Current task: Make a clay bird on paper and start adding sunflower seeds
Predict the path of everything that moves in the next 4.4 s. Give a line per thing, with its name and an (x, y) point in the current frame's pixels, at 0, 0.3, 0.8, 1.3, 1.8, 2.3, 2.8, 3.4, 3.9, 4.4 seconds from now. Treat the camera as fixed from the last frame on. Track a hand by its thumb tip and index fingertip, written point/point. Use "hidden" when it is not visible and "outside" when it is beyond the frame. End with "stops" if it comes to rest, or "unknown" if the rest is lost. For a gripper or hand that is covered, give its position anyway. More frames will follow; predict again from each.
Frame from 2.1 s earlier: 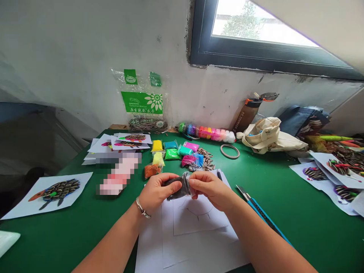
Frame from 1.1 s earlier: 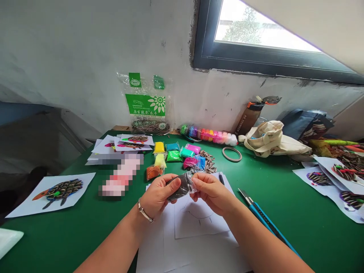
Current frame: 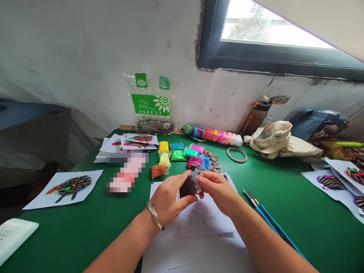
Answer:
small plastic bag of dark gray clay: (190, 184) (191, 186) (190, 184) (191, 187) (189, 193) (188, 196) (188, 193) (188, 191) stops
left hand: (196, 196)/(192, 171) (198, 195)/(197, 181) (193, 187)/(198, 190) (191, 189)/(193, 197) (187, 196)/(190, 203) (189, 197)/(188, 205) (189, 194)/(189, 200) (186, 191)/(187, 197) (192, 190)/(194, 195) (191, 193)/(194, 196)
right hand: (197, 177)/(199, 188) (196, 178)/(200, 190) (195, 179)/(196, 190) (197, 186)/(192, 179) (196, 198)/(190, 193) (199, 196)/(194, 196) (198, 194)/(193, 194) (196, 195)/(195, 194) (197, 191)/(200, 186) (197, 191)/(191, 187)

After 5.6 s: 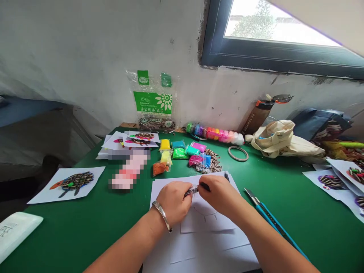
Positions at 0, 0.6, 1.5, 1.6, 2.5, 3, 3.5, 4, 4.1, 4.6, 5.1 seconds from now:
small plastic bag of dark gray clay: (189, 192) (188, 191) (188, 192) (188, 192) (189, 191) (187, 191) (184, 190) (172, 171) (173, 169) (174, 168) (169, 171)
piece of dark gray clay: (204, 186) (204, 186) (204, 187) (204, 186) (212, 188) (211, 191) (211, 188) hidden hidden hidden hidden
bag of orange clay: (160, 168) (160, 168) (160, 168) (160, 168) (160, 168) (160, 168) (160, 168) (160, 168) (160, 168) (148, 167) (159, 159)
left hand: (189, 193)/(192, 197) (195, 194)/(198, 195) (194, 195)/(196, 199) (194, 195)/(197, 198) (197, 192)/(199, 192) (202, 199)/(203, 179) (197, 180)/(194, 188) (172, 162)/(174, 161) (172, 163)/(169, 158) (176, 165)/(172, 157) (172, 167)/(196, 171)
right hand: (203, 188)/(204, 194) (199, 187)/(194, 191) (200, 191)/(197, 191) (200, 190)/(198, 192) (199, 187)/(193, 192) (195, 193)/(190, 196) (195, 188)/(191, 192) (202, 169)/(198, 169) (206, 164)/(203, 172) (204, 166)/(200, 166) (182, 197)/(177, 172)

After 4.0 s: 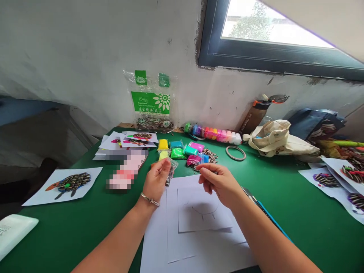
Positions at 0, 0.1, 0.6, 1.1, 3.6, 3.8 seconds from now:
bag of orange clay: (154, 166) (154, 166) (145, 167) (156, 160) stops
left hand: (170, 162)/(172, 161) (170, 163)/(167, 158) (174, 165)/(169, 157) (170, 167)/(194, 171) (165, 166)/(192, 167) unknown
right hand: (199, 169)/(196, 169) (203, 163)/(201, 171) (202, 166)/(198, 166) (179, 196)/(174, 171) (154, 223)/(157, 181) (158, 219)/(159, 181)

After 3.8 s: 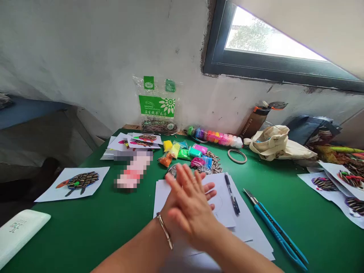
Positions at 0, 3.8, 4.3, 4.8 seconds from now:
right hand: (168, 214)/(168, 179) (208, 180)/(191, 165) (184, 226)/(186, 204) (193, 221)/(186, 202)

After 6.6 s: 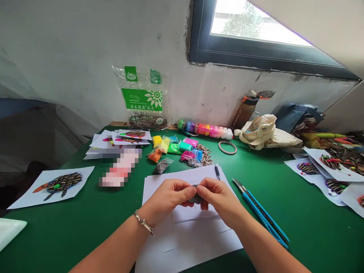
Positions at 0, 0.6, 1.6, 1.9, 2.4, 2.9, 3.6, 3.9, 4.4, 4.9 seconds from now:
piece of dark gray clay: (196, 195) (199, 196) (198, 186) (197, 188) (194, 190) (195, 191) (197, 192) (197, 187) (199, 192) (197, 199)
right hand: (196, 186)/(200, 197) (196, 186)/(202, 195) (197, 187)/(195, 195) (196, 189)/(195, 198) (196, 190)/(200, 204) (198, 188)/(200, 199) (193, 199)/(191, 204) (199, 187)/(197, 199) (197, 187)/(201, 196) (198, 185)/(202, 197)

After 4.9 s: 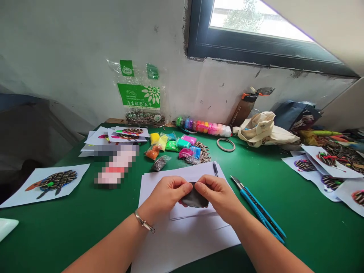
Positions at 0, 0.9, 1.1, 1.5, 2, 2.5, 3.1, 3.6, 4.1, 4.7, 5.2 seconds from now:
piece of dark gray clay: (195, 196) (199, 181) (197, 186) (193, 188) (192, 186) (190, 186) (191, 187) (192, 187) stops
left hand: (197, 183)/(189, 196) (185, 173)/(185, 175) (179, 171)/(179, 173) (180, 180)/(184, 183) (178, 184)/(184, 185) (178, 184)/(184, 185) (178, 191)/(183, 197) (180, 193)/(179, 202) (179, 194)/(180, 201) (180, 196)/(180, 201) (181, 196)/(180, 201)
right hand: (195, 182)/(199, 194) (203, 177)/(204, 181) (199, 182)/(201, 187) (196, 183)/(197, 189) (195, 181)/(194, 186) (192, 181)/(192, 186) (193, 182)/(196, 189) (200, 182)/(201, 187) (203, 181)/(206, 187) (205, 186)/(209, 190) (211, 181)/(208, 186)

